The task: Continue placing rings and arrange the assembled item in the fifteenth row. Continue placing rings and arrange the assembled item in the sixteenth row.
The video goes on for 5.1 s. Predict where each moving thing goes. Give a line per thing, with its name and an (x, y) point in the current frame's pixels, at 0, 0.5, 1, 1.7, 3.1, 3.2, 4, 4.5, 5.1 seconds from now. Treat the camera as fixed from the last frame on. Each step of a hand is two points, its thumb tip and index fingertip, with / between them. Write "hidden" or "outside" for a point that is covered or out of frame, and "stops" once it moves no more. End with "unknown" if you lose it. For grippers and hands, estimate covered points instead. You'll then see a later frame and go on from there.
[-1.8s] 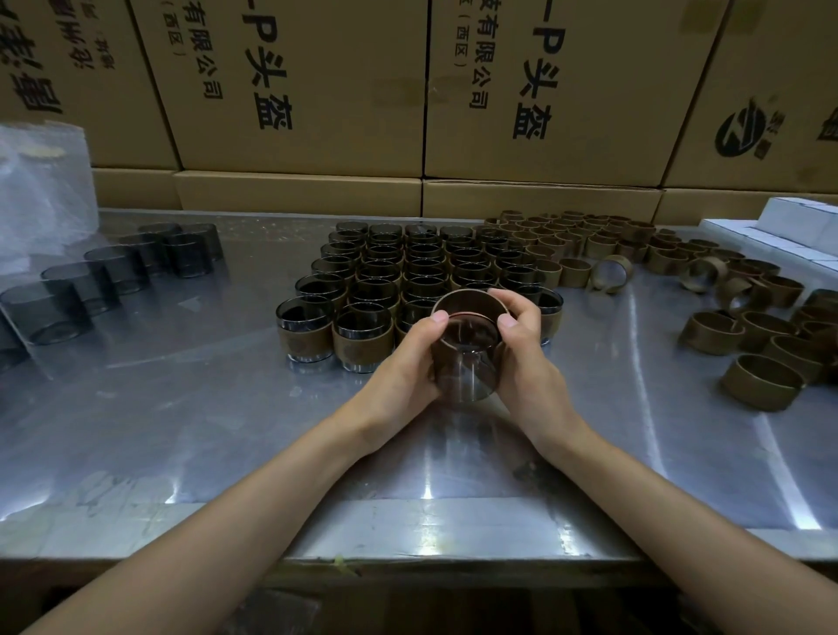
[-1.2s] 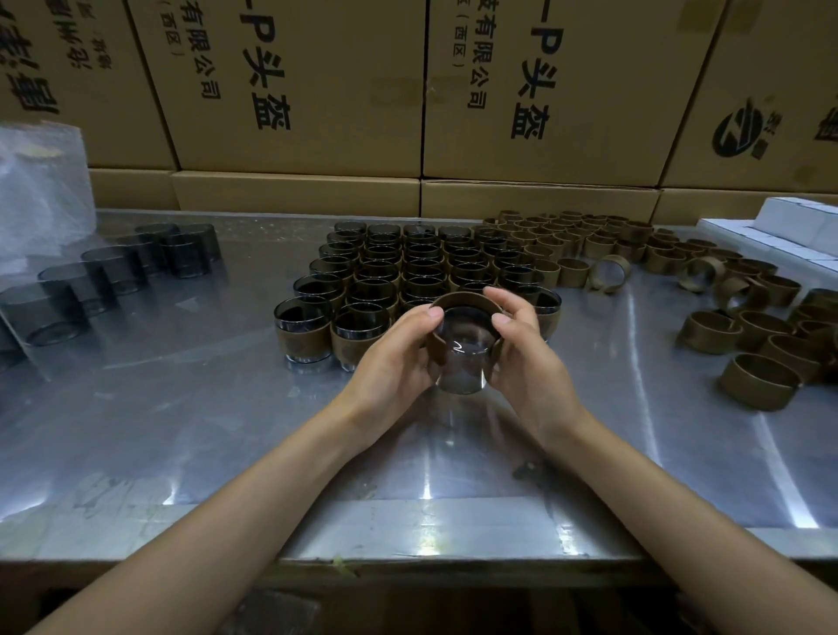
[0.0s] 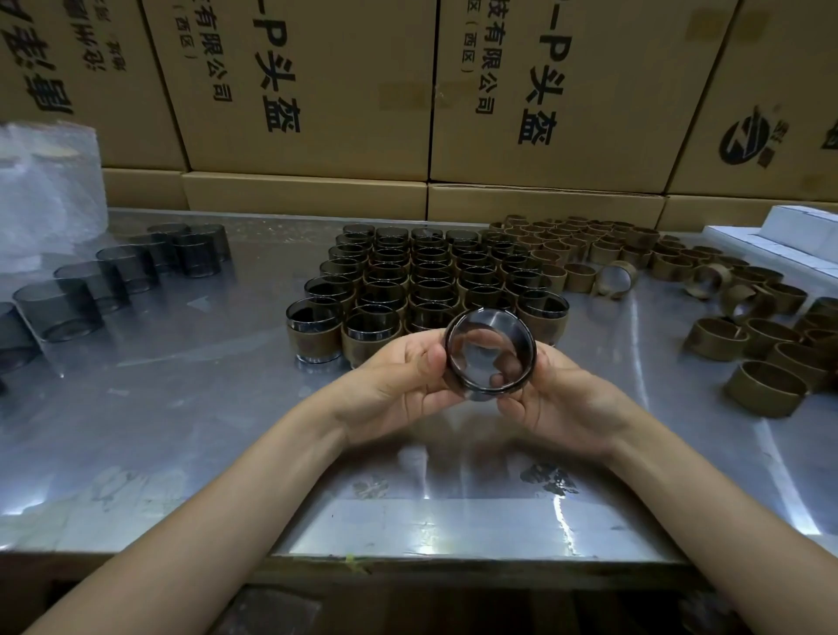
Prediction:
smoked glass cup: (488, 354) (483, 379) (486, 368) (485, 342) (485, 328) stops
brown sleeve ring: (488, 351) (483, 371) (486, 370) (486, 346) (485, 335) stops
smoked glass cup: (199, 257) (199, 257) (199, 257) (199, 257) (199, 257) (199, 257) (187, 244) (202, 249) (258, 240)
left hand: (463, 340)/(509, 336) (449, 301)/(473, 361) (477, 349)/(480, 349) (433, 358)/(392, 291) (237, 286)/(228, 266) (233, 285)/(217, 265) (223, 269)/(212, 256) (233, 284)/(222, 280) (268, 231)/(274, 214)
right hand: (525, 352)/(467, 332) (506, 315)/(496, 346) (483, 352)/(489, 368) (462, 355)/(477, 302) (480, 316)/(478, 311) (481, 314)/(477, 312) (483, 312)/(477, 322) (486, 312)/(481, 328) (485, 312)/(480, 314)

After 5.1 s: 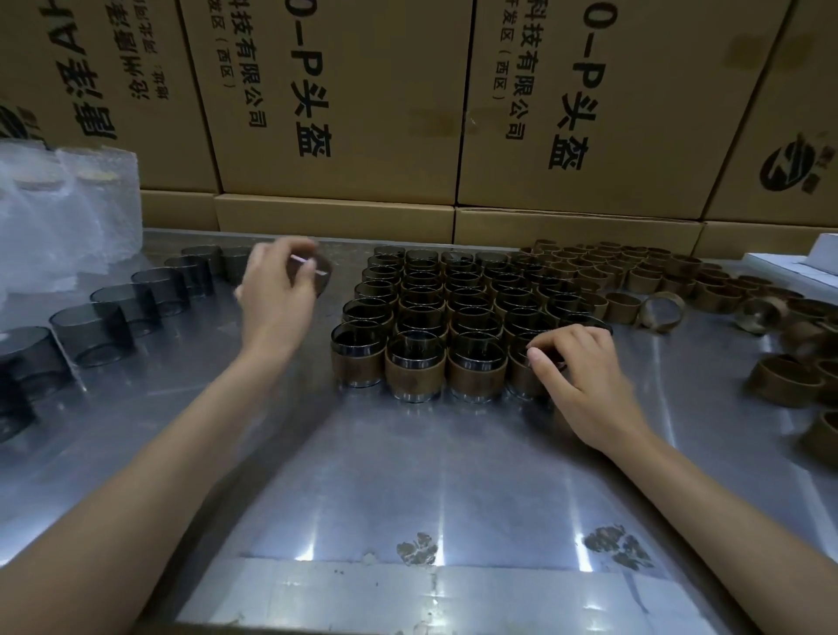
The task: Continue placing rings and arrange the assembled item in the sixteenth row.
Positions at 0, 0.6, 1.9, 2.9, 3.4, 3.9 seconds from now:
smoked glass cup: (530, 367) hidden (558, 353) stops
brown sleeve ring: (528, 374) hidden (545, 373) stops
smoked glass cup: (301, 271) (542, 351) (534, 419) (552, 440) stops
brown sleeve ring: hidden hidden (602, 306) (595, 301) (625, 307) hidden
left hand: (307, 259)/(313, 241) (508, 324)/(537, 324) (520, 358)/(513, 385) (532, 363)/(515, 434) stops
right hand: (533, 349)/(525, 350) (509, 385)/(534, 325) (631, 313)/(607, 340) (600, 327)/(601, 307) (612, 326)/(615, 323) (618, 328)/(629, 339)

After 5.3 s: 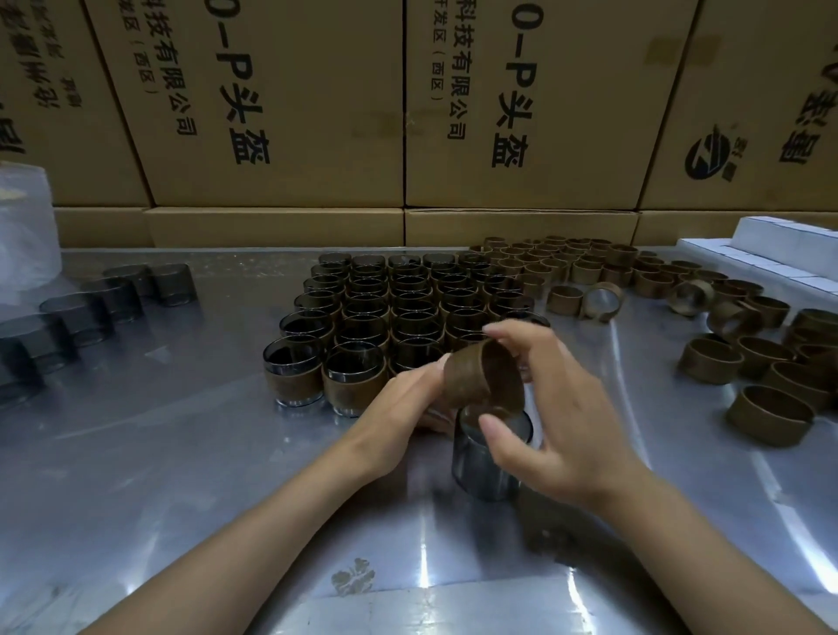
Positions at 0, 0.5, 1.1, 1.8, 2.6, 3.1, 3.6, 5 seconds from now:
smoked glass cup: (491, 454) (490, 455) (483, 431) (479, 426) (489, 398) (493, 390) (493, 393) (503, 381)
brown sleeve ring: (482, 377) (499, 402) (493, 399) (481, 402) (491, 364) (497, 355) (493, 368) (501, 375)
left hand: (464, 370)/(486, 392) (495, 412)/(514, 389) (492, 448)/(493, 385) (493, 423)/(491, 378) (494, 347)/(488, 347) (481, 349)/(493, 355) (466, 347)/(486, 347) (471, 360)/(516, 362)
right hand: (480, 415)/(484, 330) (501, 429)/(467, 358) (497, 428)/(466, 348) (489, 394)/(489, 336) (495, 393)/(475, 342) (517, 346)/(511, 316) (518, 352)/(515, 316) (553, 394)/(463, 369)

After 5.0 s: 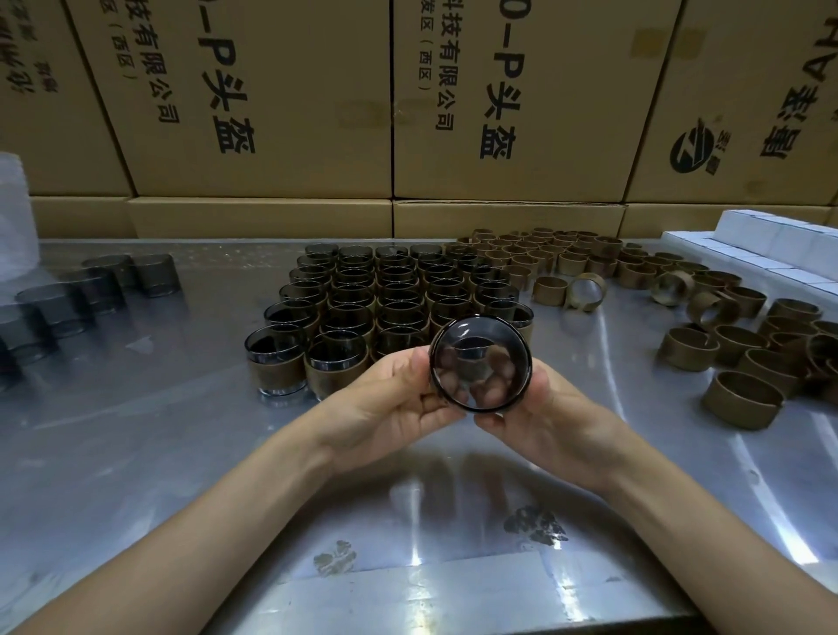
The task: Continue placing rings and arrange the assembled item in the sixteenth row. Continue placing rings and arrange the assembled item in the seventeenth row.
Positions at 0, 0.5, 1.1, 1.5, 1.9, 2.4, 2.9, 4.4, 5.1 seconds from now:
smoked glass cup: (479, 364) (487, 390) (522, 388) (520, 372) (522, 355) (510, 348) (504, 339) (511, 343) (511, 343)
brown sleeve ring: (479, 360) (484, 371) (522, 390) (518, 379) (520, 363) (507, 357) (503, 348) (510, 352) (510, 352)
left hand: (449, 344)/(496, 348) (416, 302)/(472, 367) (457, 364)/(462, 330) (421, 375)/(398, 313) (401, 386)/(363, 306) (405, 387)/(370, 306) (407, 377)/(372, 302) (184, 296)/(168, 274) (182, 298)/(162, 289)
right hand: (528, 376)/(444, 356) (530, 310)/(470, 361) (537, 320)/(545, 376) (528, 323)/(551, 383) (504, 364)/(519, 326) (462, 368)/(481, 313) (460, 360)/(478, 309) (399, 391)/(415, 404) (402, 390)/(418, 402)

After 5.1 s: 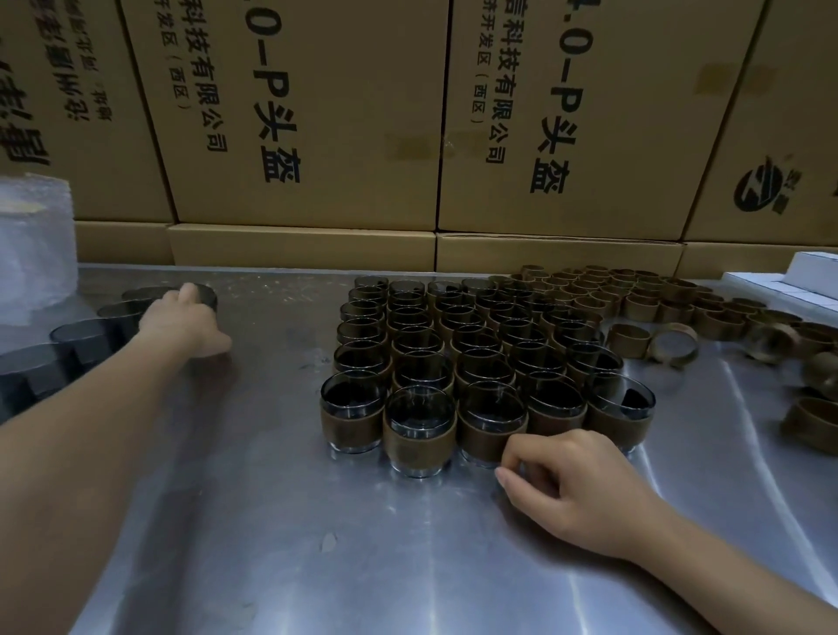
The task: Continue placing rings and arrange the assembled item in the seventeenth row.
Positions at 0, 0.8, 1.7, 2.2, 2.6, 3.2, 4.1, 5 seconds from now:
smoked glass cup: (198, 302) (248, 333) (540, 516) (550, 513) (551, 514) (551, 511) (552, 512) (567, 538)
brown sleeve ring: (673, 344) (673, 344) (673, 344) (673, 344) (673, 344) (675, 345) (662, 346) (549, 444)
left hand: (224, 338)/(203, 326) (255, 323)/(275, 306) (487, 443)/(473, 515) (495, 479)/(512, 497) (496, 478)/(515, 506) (494, 475)/(511, 505) (494, 473)/(509, 495) (507, 415)/(542, 428)
right hand: (501, 478)/(520, 494) (500, 456)/(524, 479) (538, 562)/(531, 487) (700, 366)/(638, 413) (679, 368)/(670, 366) (640, 362)/(650, 362) (658, 355)/(672, 335) (548, 494)/(553, 498)

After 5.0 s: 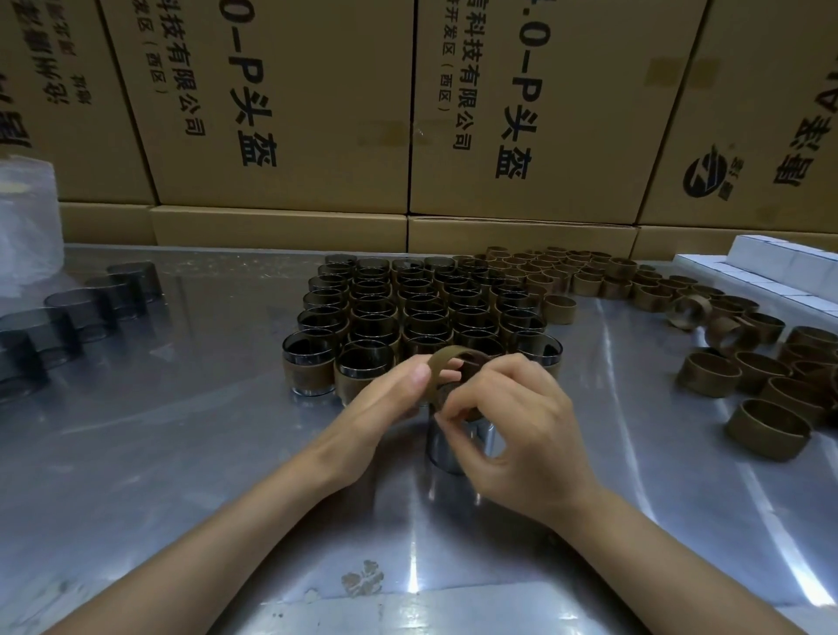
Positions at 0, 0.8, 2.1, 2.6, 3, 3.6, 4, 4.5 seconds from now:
smoked glass cup: (457, 436) (457, 431) (460, 388) (460, 388) (460, 387) (466, 388) (477, 428) (460, 415)
brown sleeve ring: (460, 377) (459, 395) (465, 365) (463, 364) (463, 373) (468, 399) (482, 428) (464, 412)
left hand: (427, 355)/(459, 367) (449, 392)/(472, 375) (420, 349)/(457, 349) (427, 349)/(457, 352) (432, 357)/(444, 338) (439, 383)/(467, 381) (443, 425)/(478, 414) (422, 343)/(436, 409)
right hand: (446, 406)/(449, 409) (450, 396)/(446, 365) (474, 358)/(470, 335) (490, 351)/(482, 322) (490, 349)/(477, 320) (504, 395)/(430, 369) (475, 410)/(424, 375) (484, 337)/(476, 407)

